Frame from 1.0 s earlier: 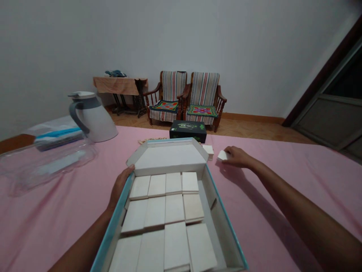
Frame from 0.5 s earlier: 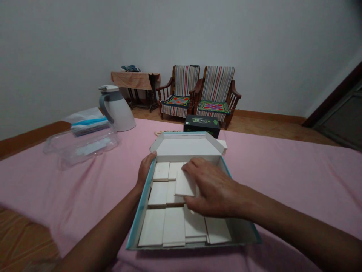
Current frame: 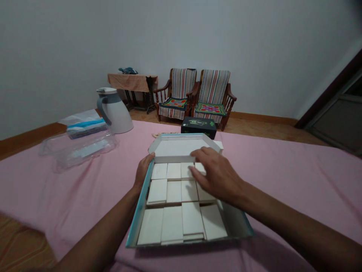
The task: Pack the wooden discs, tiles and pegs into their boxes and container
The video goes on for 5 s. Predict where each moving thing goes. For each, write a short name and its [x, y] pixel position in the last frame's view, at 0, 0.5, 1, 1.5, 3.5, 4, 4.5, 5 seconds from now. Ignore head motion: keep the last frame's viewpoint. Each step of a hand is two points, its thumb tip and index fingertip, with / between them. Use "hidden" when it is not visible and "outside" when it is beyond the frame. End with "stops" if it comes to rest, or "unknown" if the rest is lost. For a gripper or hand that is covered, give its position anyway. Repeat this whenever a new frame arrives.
light blue cardboard box with lid: [187, 196] [182, 201] [277, 210] [271, 198] [274, 196] [271, 193] [289, 192] [289, 192]
thin stack of square wooden tiles: [158, 190] [158, 190] [158, 190] [158, 190] [158, 190] [158, 190] [158, 190] [248, 180]
thick stack of square wooden tiles: [218, 146] [218, 146] [218, 146] [218, 146] [221, 146] [222, 148] [227, 181] [225, 181]
left hand: [155, 154]/[157, 159] [155, 153]/[157, 159] [232, 145]/[234, 152] [239, 148]/[239, 153] [218, 155]/[220, 146] [220, 158]/[220, 148] [226, 198]/[228, 169] [221, 192]/[220, 167]
right hand: [193, 168]/[192, 161] [230, 178]/[228, 183] [335, 194]/[338, 208] [313, 186]/[317, 196] [311, 179]/[302, 178] [314, 175]/[306, 175] [340, 162]/[326, 161] [275, 193]/[260, 194]

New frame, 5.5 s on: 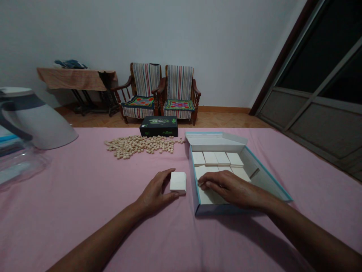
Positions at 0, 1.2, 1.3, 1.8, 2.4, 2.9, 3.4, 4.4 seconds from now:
thick stack of square wooden tiles: [178, 183] [179, 182] [179, 182] [179, 183] [175, 183] [178, 184] [179, 184] [179, 174]
square wooden tiles: hidden hidden hidden hidden hidden [211, 161] [217, 172] [219, 172]
left hand: [177, 194]/[175, 170] [180, 192]/[177, 170] [181, 192]/[177, 170] [181, 196]/[178, 169] [179, 194]/[177, 178] [179, 194]/[177, 172] [177, 198]/[174, 177] [222, 184]/[213, 166]
right hand: [208, 185]/[199, 188] [207, 182]/[200, 167] [206, 181]/[200, 166] [187, 182]/[182, 171] [176, 195]/[176, 176] [213, 171]/[209, 158] [221, 181]/[214, 166] [255, 151]/[252, 151]

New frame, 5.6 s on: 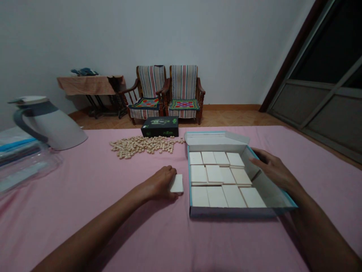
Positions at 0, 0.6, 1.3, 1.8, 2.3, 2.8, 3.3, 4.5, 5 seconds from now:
thick stack of square wooden tiles: [177, 184] [178, 172] [212, 169] [212, 173] [211, 173] [203, 172] [212, 173] stops
square wooden tiles: hidden hidden hidden hidden hidden [205, 169] [249, 171] [242, 174] [242, 174]
left hand: [178, 197]/[176, 181] [179, 185]/[177, 172] [208, 183]/[206, 165] [210, 183]/[203, 165] [210, 183]/[207, 163] [200, 181]/[207, 159] [198, 167]/[200, 155] [188, 178]/[191, 175] [186, 171]/[187, 169]
right hand: [250, 157]/[246, 149] [225, 167]/[218, 153] [222, 178]/[217, 162] [236, 182]/[231, 166] [232, 176]/[225, 160] [208, 180]/[204, 165] [251, 177]/[246, 164] [210, 205]/[199, 180] [250, 140]/[247, 141]

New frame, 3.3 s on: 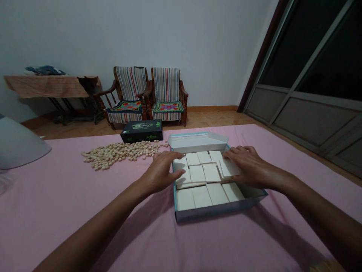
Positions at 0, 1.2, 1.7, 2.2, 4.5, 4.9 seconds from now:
left hand: [183, 171]/[184, 158] [172, 183]/[175, 179] [170, 176]/[172, 174] unknown
right hand: [231, 174]/[226, 162] [194, 208]/[184, 184] [228, 140]/[226, 141] [226, 138]/[219, 148] unknown

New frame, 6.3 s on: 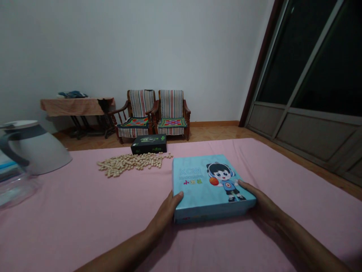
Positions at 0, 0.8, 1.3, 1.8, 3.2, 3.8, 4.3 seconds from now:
light blue cardboard box with lid: [210, 187] [208, 148] [200, 141] [200, 143] [200, 146] stops
left hand: [182, 192]/[190, 187] [188, 149]/[189, 149] unknown
right hand: [237, 182]/[226, 183] [227, 144]/[222, 145] [215, 137]/[211, 138] [221, 138]/[216, 140] [252, 166]/[262, 166] [262, 167]/[272, 166] [183, 193]/[183, 182]

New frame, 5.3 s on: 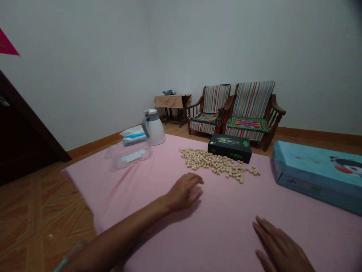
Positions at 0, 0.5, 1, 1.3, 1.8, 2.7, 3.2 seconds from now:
clear plastic container: [131, 156] [142, 157] [153, 158] [160, 158] [153, 167] [152, 163] [152, 163]
pile of small wooden pegs: [216, 163] [216, 163] [216, 163] [216, 163] [216, 163] [209, 160] [211, 163]
right hand: [263, 256]/[256, 226] [260, 254]/[253, 225] [260, 251]/[254, 224] [262, 248]/[259, 225] [263, 245]/[260, 224] [214, 165]/[214, 162] [193, 147]/[195, 147]

